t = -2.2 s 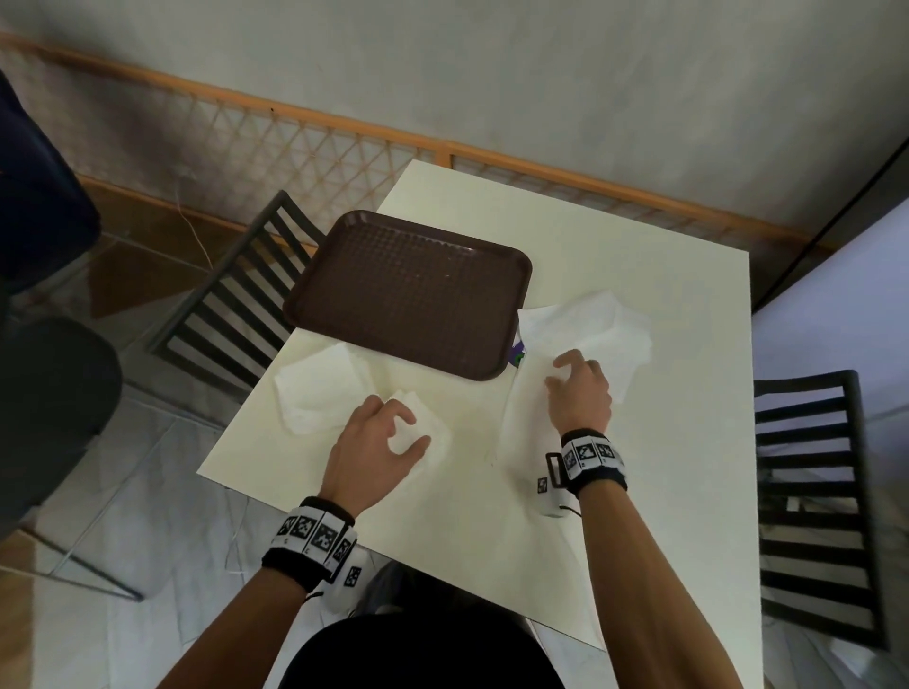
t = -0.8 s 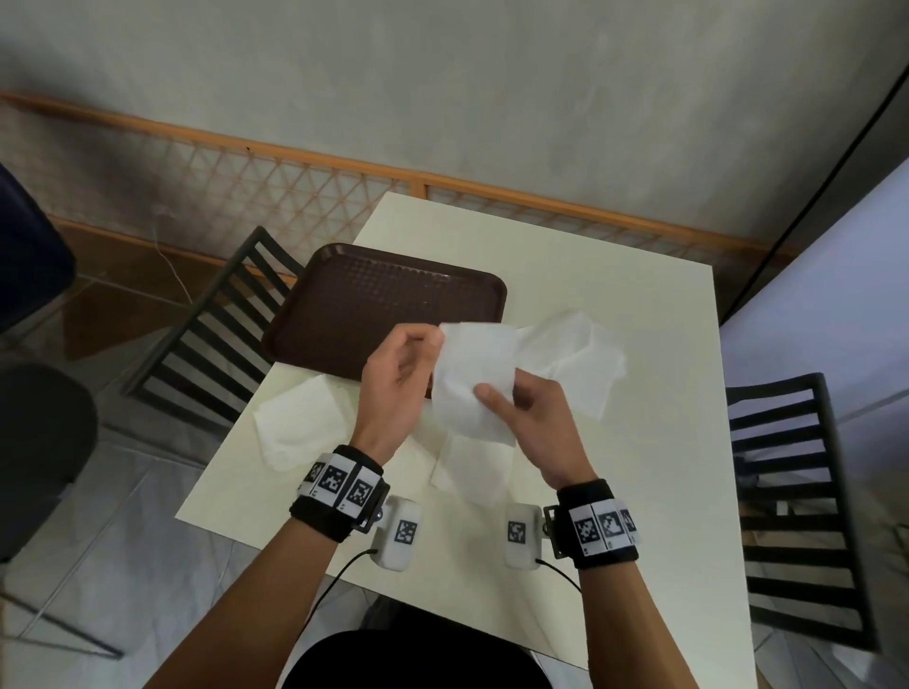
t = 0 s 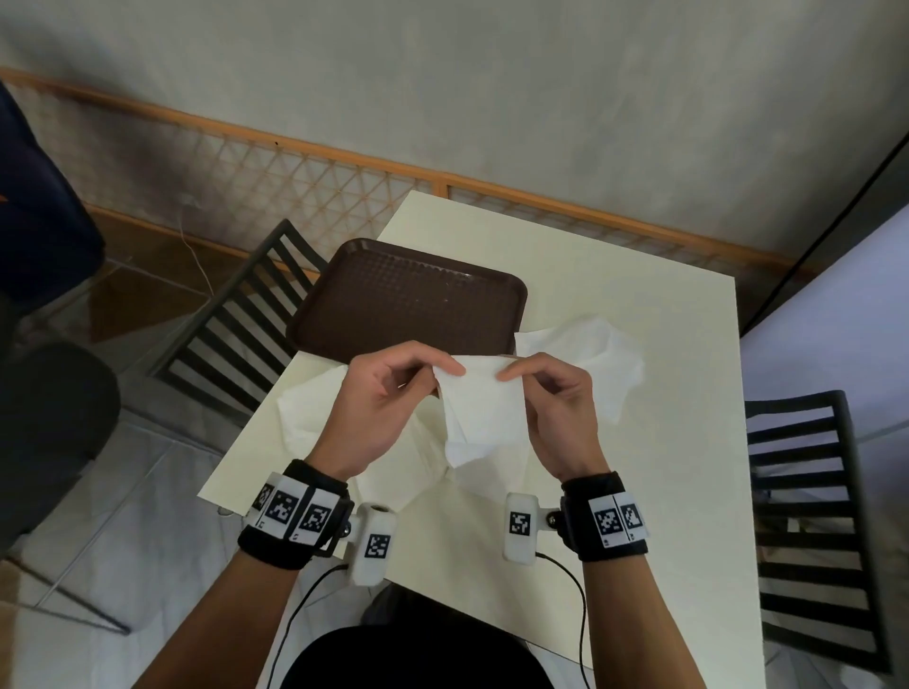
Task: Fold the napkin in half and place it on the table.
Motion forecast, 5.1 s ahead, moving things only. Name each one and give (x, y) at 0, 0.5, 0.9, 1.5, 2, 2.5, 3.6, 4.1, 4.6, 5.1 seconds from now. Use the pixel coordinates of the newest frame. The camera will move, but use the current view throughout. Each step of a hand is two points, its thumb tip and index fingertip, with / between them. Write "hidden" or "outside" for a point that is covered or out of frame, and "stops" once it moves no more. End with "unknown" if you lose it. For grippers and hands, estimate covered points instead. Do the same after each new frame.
white paper napkin: (481, 406) (363, 433) (333, 429) (373, 445) (418, 464) stops
white paper napkin: (493, 473) (493, 473) (493, 473) (493, 473) (484, 428) (491, 442) (510, 415) (527, 351) (495, 383) (471, 420)
left hand: (429, 373)/(453, 369) (398, 412)/(417, 417) (345, 416)/(361, 424) (385, 464)/(365, 448) (426, 439)/(414, 425) (474, 440)/(463, 411) (491, 396)/(462, 358) (486, 355)/(490, 334) (432, 356)/(454, 362) (439, 377)/(445, 383)
right hand: (510, 379)/(501, 381) (464, 372)/(448, 381) (419, 378)/(432, 402) (511, 402)/(518, 378) (536, 404)/(540, 402) (527, 414)/(530, 412) (549, 387)/(542, 385) (533, 364)/(529, 355) (525, 381)/(517, 381) (501, 423)/(488, 429)

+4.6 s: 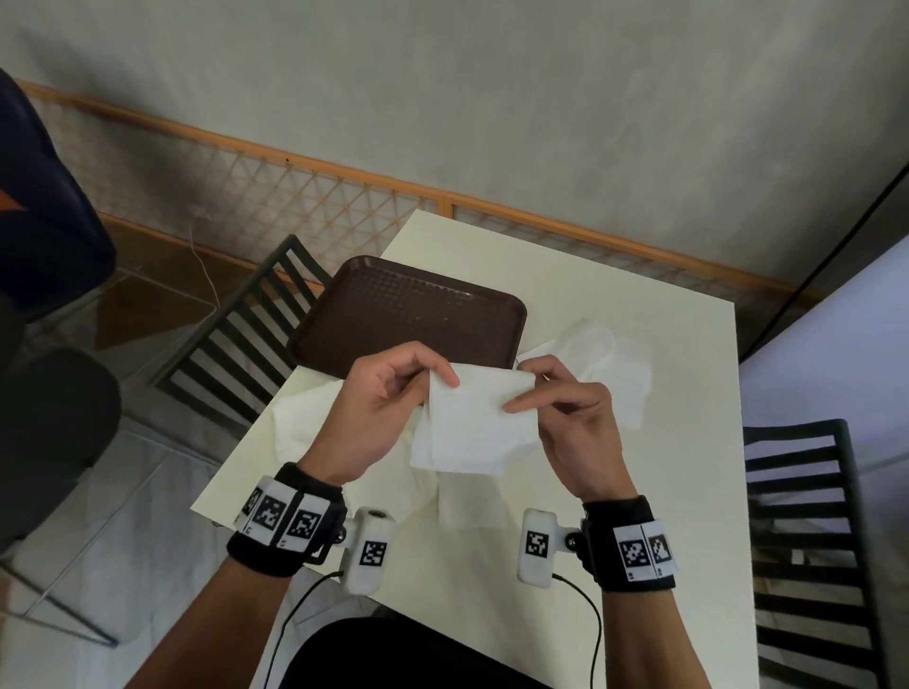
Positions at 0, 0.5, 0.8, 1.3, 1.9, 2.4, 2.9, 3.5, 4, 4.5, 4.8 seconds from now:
white paper napkin: (473, 419) (451, 456) (450, 472) (374, 458) (392, 474) (395, 507) (395, 507) (395, 507) hidden hidden hidden
white paper napkin: (472, 500) (472, 500) (472, 500) (472, 500) (466, 459) (463, 416) (471, 435) (414, 468) (353, 440) (377, 453) (408, 459)
left hand: (426, 378)/(448, 385) (432, 399)/(437, 405) (451, 419)/(457, 408) (384, 461)/(369, 431) (405, 471)/(394, 441) (458, 409)/(458, 398) (420, 397)/(445, 396) (411, 421)/(424, 443) (369, 445)/(355, 442) (375, 477)/(370, 448) (427, 467)/(433, 455)
right hand: (518, 405)/(509, 405) (493, 447)/(479, 453) (471, 393)/(476, 417) (415, 437)/(421, 431) (491, 427)/(499, 432) (492, 386)/(498, 408) (505, 409)/(491, 402) (439, 404)/(443, 424) (401, 426)/(409, 419) (469, 423)/(480, 414) (548, 395)/(562, 377)

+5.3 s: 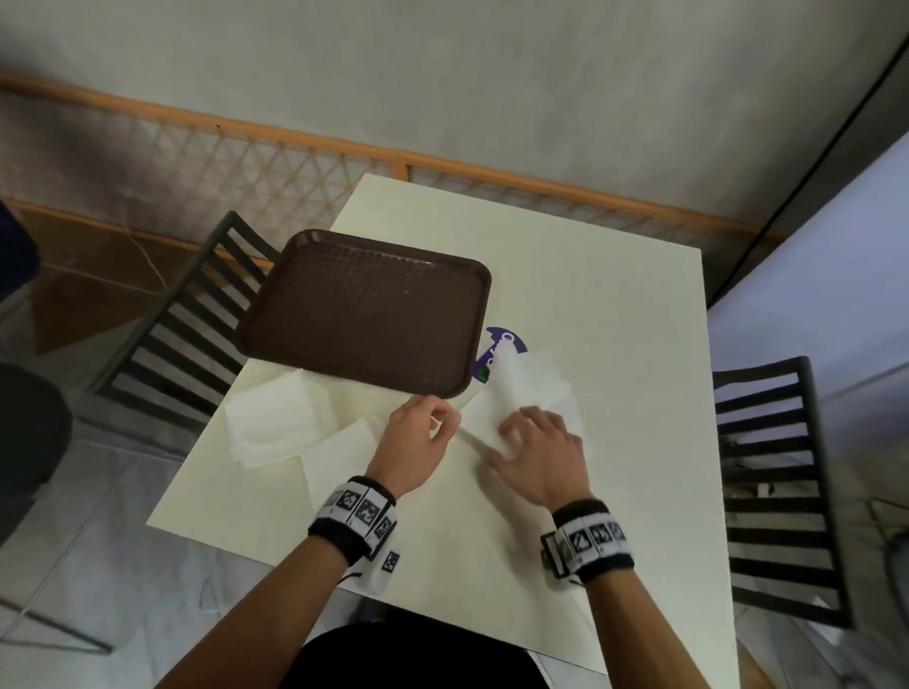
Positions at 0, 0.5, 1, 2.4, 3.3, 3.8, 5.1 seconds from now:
white paper napkin: (525, 401) (491, 426) (431, 412) (252, 531) (324, 500) (312, 512) (312, 512)
white paper napkin: hidden hidden hidden (521, 438) (535, 422) (482, 445) (445, 396)
left hand: (455, 416)/(452, 413) (476, 424)/(467, 417) (417, 390)/(383, 327) (325, 411)/(338, 439) (370, 466)/(367, 444) (453, 405)/(441, 406) (383, 375)/(401, 368)
right hand: (490, 454)/(502, 437) (496, 433)/(508, 449) (467, 404)/(483, 384) (371, 393)/(383, 417) (523, 400)/(561, 393) (492, 408)/(500, 397) (465, 378)/(456, 362)

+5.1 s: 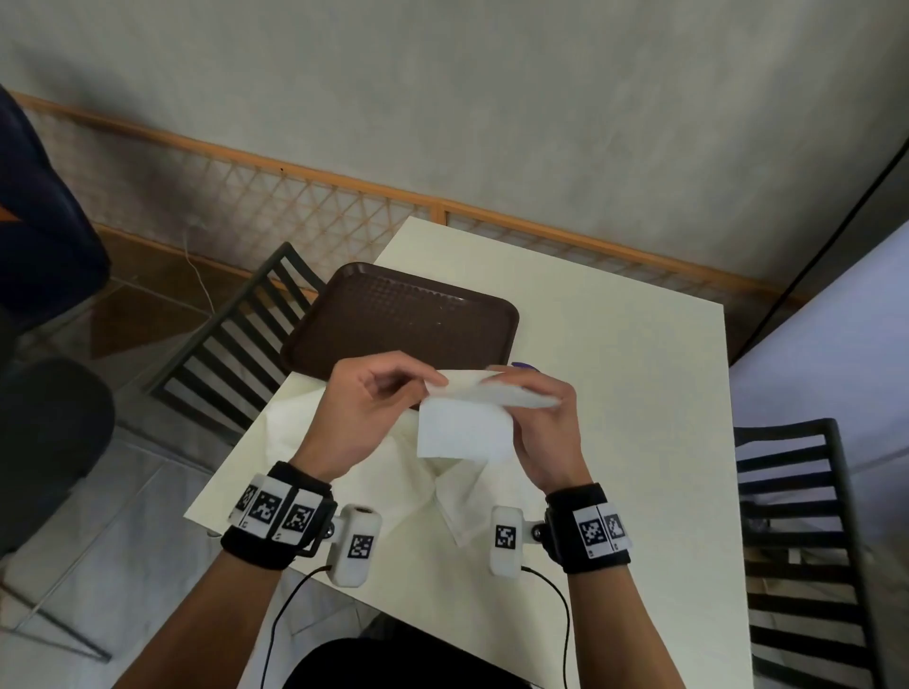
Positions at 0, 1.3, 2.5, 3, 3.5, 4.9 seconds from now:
white paper napkin: (476, 411) (387, 409) (387, 487) (387, 487) (387, 487) hidden
white paper napkin: (476, 497) (476, 497) (499, 458) (462, 416) (447, 416) (369, 472)
left hand: (421, 390)/(438, 383) (370, 400)/(353, 394) (468, 446)/(453, 407) (448, 393)/(449, 373) (404, 388)/(424, 392) (382, 488)/(359, 465)
right hand: (493, 400)/(486, 384) (434, 354)/(446, 377) (513, 435)/(526, 433) (477, 395)/(473, 383) (479, 402)/(472, 401) (461, 437)/(466, 426)

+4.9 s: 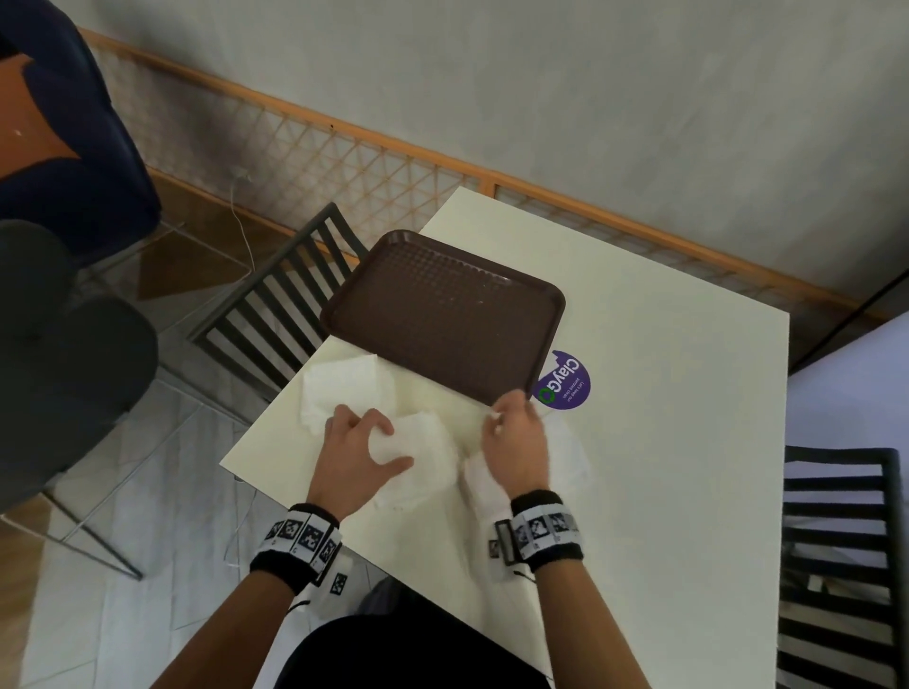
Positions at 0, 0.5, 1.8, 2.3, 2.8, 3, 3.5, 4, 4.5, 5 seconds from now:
white paper napkin: (416, 455) (404, 476) (404, 476) (404, 476) (404, 476) (404, 476) (404, 476) (404, 476) (404, 476) hidden
white paper napkin: (525, 462) (534, 469) (458, 359) (430, 421) (435, 389) (429, 388) (447, 414) (429, 418) (443, 411) (422, 438)
left hand: (412, 463)/(391, 438) (475, 448)/(468, 426) (464, 353)/(427, 329) (416, 336)/(442, 350) (450, 376)/(450, 356) (421, 337)/(438, 350) (424, 356)/(452, 378) (454, 407)/(449, 381) (404, 384)/(427, 386) (395, 392)/(429, 403)
right hand: (495, 422)/(501, 412) (552, 420)/(556, 419) (510, 357)/(485, 348) (486, 380)/(453, 383) (488, 362)/(473, 369) (479, 364)/(469, 363) (501, 370)/(464, 381) (473, 386)/(456, 401) (490, 386)/(487, 391) (459, 367)/(441, 389)

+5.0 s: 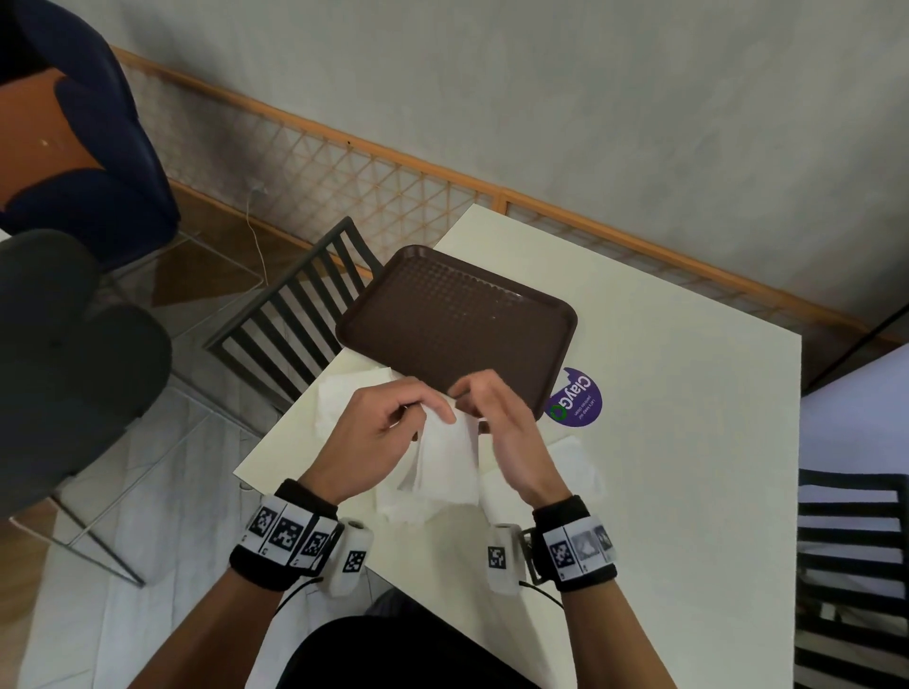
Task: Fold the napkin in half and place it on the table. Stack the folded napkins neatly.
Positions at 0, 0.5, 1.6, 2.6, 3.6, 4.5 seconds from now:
white paper napkin: (447, 455) (422, 449) (426, 490) (426, 490) (426, 490) hidden
white paper napkin: (561, 476) (561, 476) (527, 433) (469, 409) (437, 415) (407, 472)
left hand: (415, 407)/(448, 418) (413, 425)/(400, 432) (505, 458)/(512, 432) (447, 374)/(456, 385) (432, 393)/(422, 370) (389, 470)/(363, 456)
right hand: (477, 383)/(458, 404) (448, 396)/(451, 418) (548, 383)/(552, 377) (528, 398)/(519, 402) (448, 390)/(455, 398) (417, 444)/(465, 441)

